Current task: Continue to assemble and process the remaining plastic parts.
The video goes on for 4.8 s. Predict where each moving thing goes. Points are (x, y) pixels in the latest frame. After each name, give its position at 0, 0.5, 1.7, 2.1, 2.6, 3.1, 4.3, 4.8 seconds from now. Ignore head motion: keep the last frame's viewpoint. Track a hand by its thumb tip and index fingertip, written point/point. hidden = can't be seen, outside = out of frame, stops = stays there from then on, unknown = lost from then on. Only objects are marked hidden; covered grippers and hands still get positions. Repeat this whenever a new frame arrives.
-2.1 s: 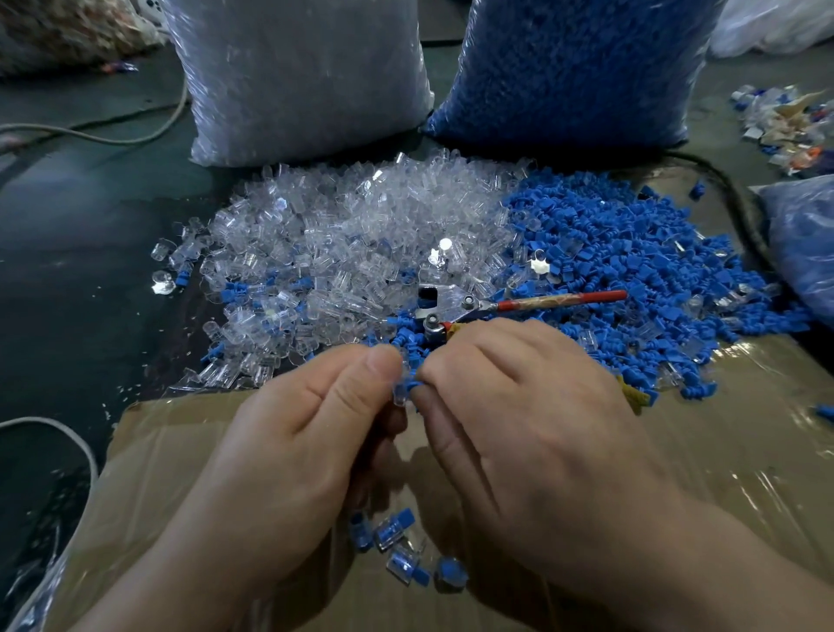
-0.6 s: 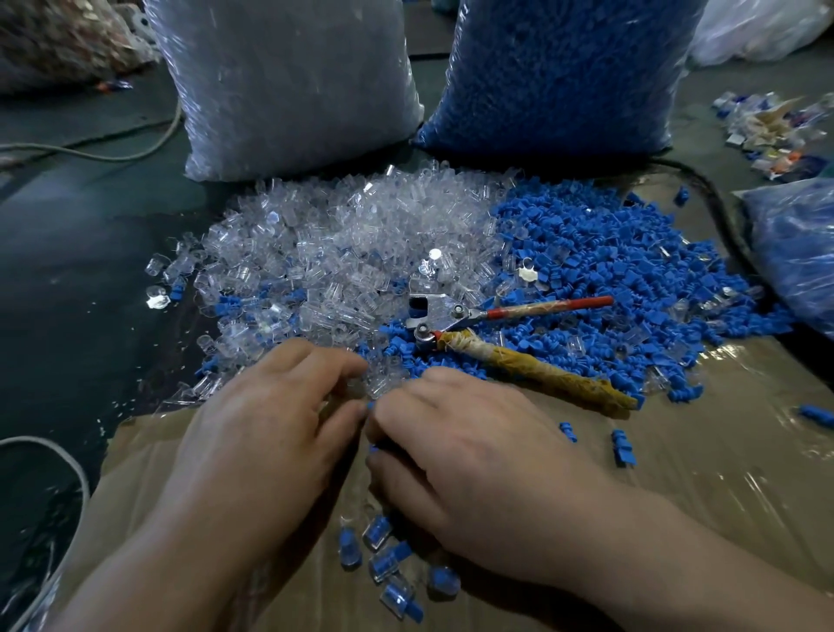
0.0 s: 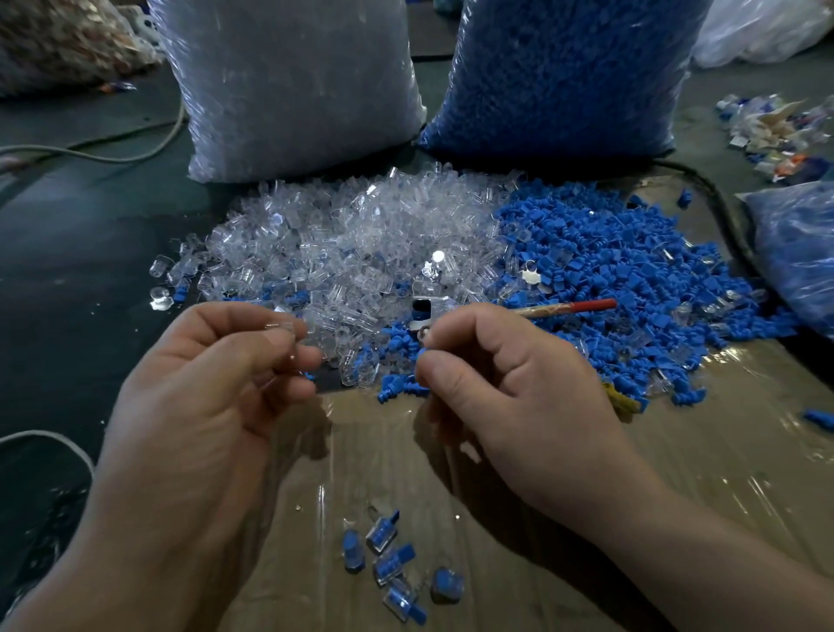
pliers with red and yellow handles: (476, 310) (476, 310) (476, 310) (476, 310) (476, 310) (483, 335) (459, 374) (475, 361)
blue and clear plastic connector: (280, 328) (381, 399) (396, 387) (396, 389) (380, 383) (378, 379) (359, 368) (356, 362)
left hand: (287, 345)/(276, 332) (397, 412)/(375, 392) (392, 396)/(398, 379) (396, 403)/(401, 387) (380, 402)/(381, 376) (379, 397)/(382, 382) (369, 389)/(362, 350) (363, 385)/(350, 358)
right hand: (415, 358)/(423, 365) (396, 401)/(375, 389) (406, 391)/(393, 385) (403, 400)/(397, 387) (494, 368)/(505, 273) (499, 368)/(500, 303) (492, 421)/(458, 338) (487, 403)/(484, 342)

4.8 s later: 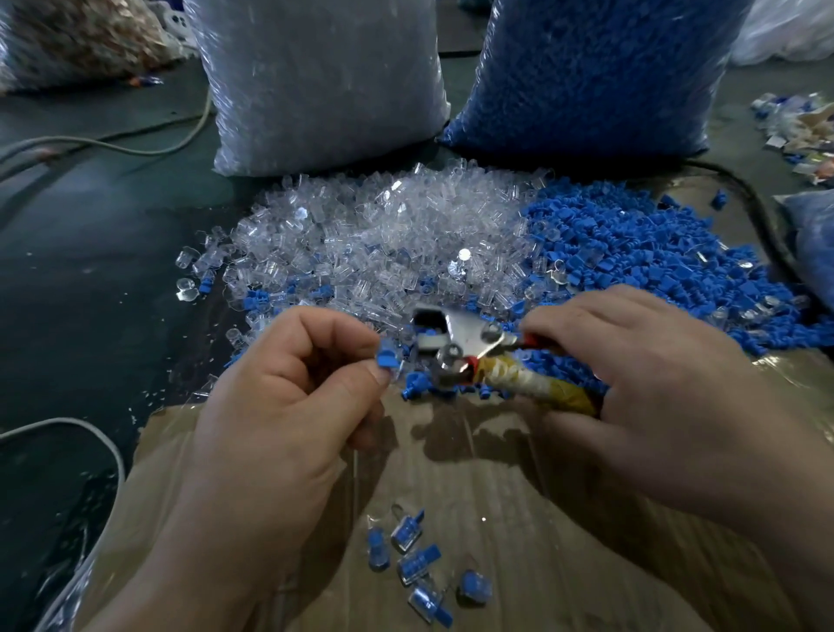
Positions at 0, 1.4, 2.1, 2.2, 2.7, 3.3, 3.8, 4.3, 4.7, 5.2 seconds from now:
pliers with red and yellow handles: (508, 360) (511, 332) stops
blue and clear plastic connector: (387, 357) (455, 410) (433, 506) stops
blue and clear plastic connector: hidden hidden hidden hidden (406, 391) (424, 379) (437, 387) (444, 393) (439, 392) (422, 383)
left hand: (393, 381)/(380, 353) (439, 404)/(441, 422) (405, 395)/(387, 382) (392, 391)/(377, 331) (407, 403)/(408, 383) (418, 398)/(422, 365) (432, 416)/(428, 361) (464, 427)/(432, 369) (444, 418)/(445, 380) (450, 425)/(424, 372)
right hand: (518, 403)/(513, 341) (466, 413)/(500, 440) (441, 401)/(458, 412) (421, 406)/(432, 421) (453, 352)/(442, 365) (531, 322)/(531, 326) (450, 395)/(444, 382) (454, 395)/(440, 387) (443, 394)/(437, 398) (480, 386)/(498, 266)

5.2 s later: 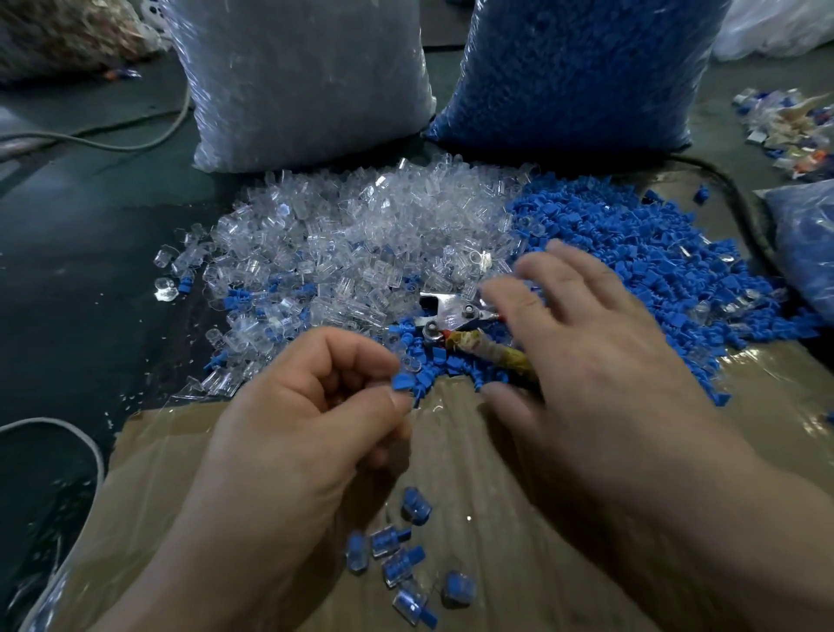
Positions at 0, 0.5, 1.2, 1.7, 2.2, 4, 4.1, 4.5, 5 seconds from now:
pliers with red and yellow handles: (486, 334) (489, 336) (471, 364) (474, 370) (488, 338) (481, 332) stops
blue and clear plastic connector: (403, 382) (398, 377) (369, 357) (373, 364) (402, 390) hidden (376, 417) (395, 481) (395, 481)
left hand: (431, 424)/(405, 371) (419, 418)/(401, 376) (366, 381)/(374, 349) (403, 382)/(381, 349) (395, 401)/(395, 378) unknown
right hand: (464, 383)/(481, 262) (497, 379)/(495, 299) (503, 410)/(481, 327) (500, 423)/(473, 346) (492, 376)/(510, 313) (427, 405)/(460, 454) (427, 410)/(443, 424) (395, 422)/(393, 387) (398, 408)/(420, 409)

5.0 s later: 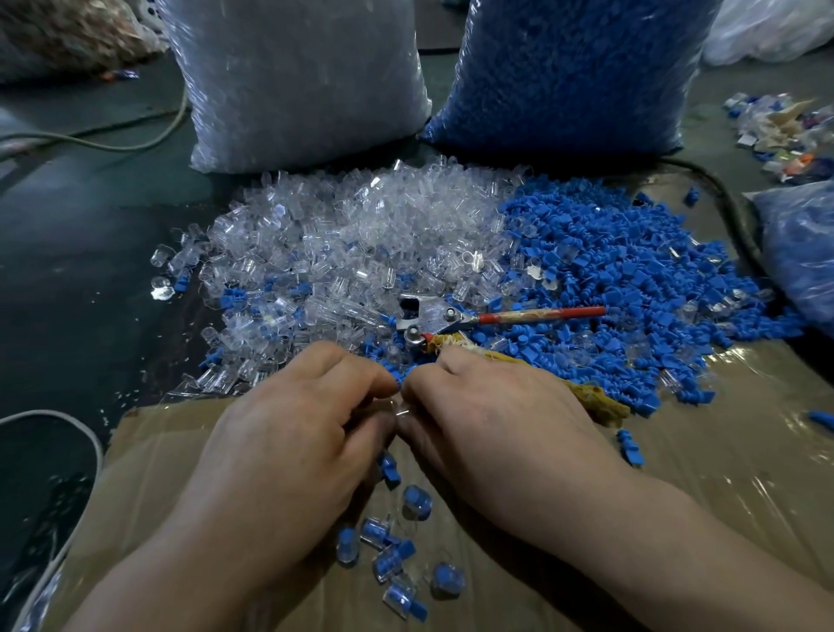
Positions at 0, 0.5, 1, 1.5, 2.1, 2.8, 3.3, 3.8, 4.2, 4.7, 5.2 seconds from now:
pliers with red and yellow handles: (473, 331) (473, 331) (473, 331) (473, 331) (473, 331) (474, 338) (494, 286) (454, 356) (454, 359) (469, 356) (458, 343)
blue and clear plastic connector: (397, 408) (391, 390) (400, 375) (417, 385) (406, 393) (391, 374) (382, 360) (348, 341) (352, 343) (355, 342) (396, 375)
left hand: (397, 414)/(403, 386) (399, 391)/(388, 383) (396, 394)/(380, 374) (412, 406)/(417, 371) (414, 413)/(414, 374) (386, 385)/(390, 365) (377, 376)/(381, 364) (341, 356)/(343, 344) (342, 367)/(340, 349) (363, 344)/(340, 346) (394, 389)/(390, 360)
right hand: (389, 405)/(411, 405) (447, 371)/(447, 371) (561, 287)/(576, 276) (432, 399)/(418, 381) (415, 417)/(372, 371) (481, 395)/(476, 283) (523, 336)/(499, 272) (490, 411)/(447, 331) (489, 418)/(436, 333) (466, 407)/(463, 346) (433, 376)/(456, 317)

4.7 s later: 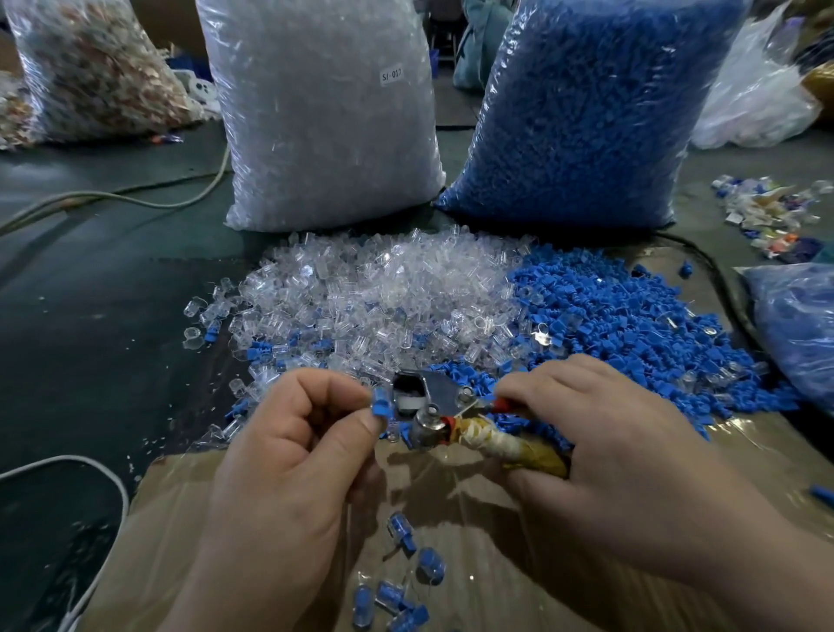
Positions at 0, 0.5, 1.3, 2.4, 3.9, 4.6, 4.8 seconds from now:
pliers with red and yellow handles: (486, 421) (475, 407) (480, 396) stops
blue and clear plastic connector: (382, 404) (420, 438) (447, 460) hidden (432, 557) stops
left hand: (390, 407)/(370, 409) (417, 451)/(415, 424) (452, 473)/(448, 467) outside/(499, 549) (333, 416)/(310, 378) (369, 425)/(363, 402) (389, 433)/(393, 429)
right hand: (487, 474)/(481, 411) (454, 441)/(474, 382) (447, 449)/(476, 513) (645, 597)/(631, 537) (471, 434)/(467, 437) (405, 487)/(402, 428) (410, 493)/(410, 435)

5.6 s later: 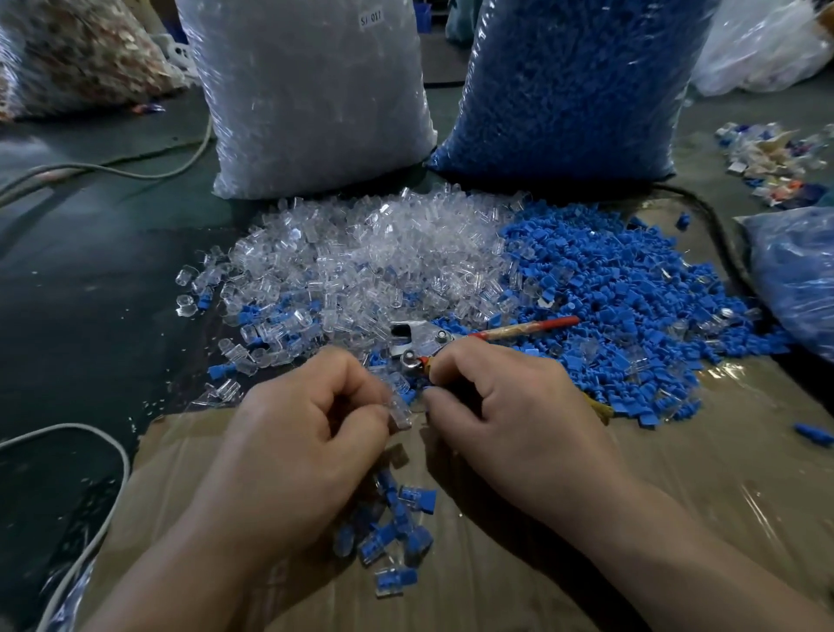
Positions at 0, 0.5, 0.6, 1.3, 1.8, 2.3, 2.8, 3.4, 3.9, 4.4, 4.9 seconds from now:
clear plastic cap: (397, 414) (355, 417) (363, 405) (382, 380) (405, 391) (400, 377) (403, 377) (394, 374) (400, 388) stops
blue plastic insert: hidden (393, 407) (389, 403) (419, 386) (441, 373) (463, 348) (444, 358) (422, 374) (405, 388) (399, 381) (401, 382)
left hand: (389, 406)/(389, 402) (340, 416)/(351, 422) (356, 401)/(355, 411) (377, 374)/(383, 362) (413, 375)/(394, 364) (393, 392)/(388, 387) (394, 392)/(398, 368) (387, 386)/(390, 371) (402, 401)/(404, 390) (401, 399)/(390, 387) (398, 398)/(394, 389)
right hand: (422, 388)/(441, 396) (394, 407)/(397, 405) (388, 405)/(390, 400) (416, 385)/(404, 375) (448, 371)/(413, 354) (465, 359)/(432, 336) (449, 360)/(429, 351) (453, 354)/(432, 354) (415, 386)/(410, 381) (463, 379)/(463, 272) (471, 399)/(472, 314)

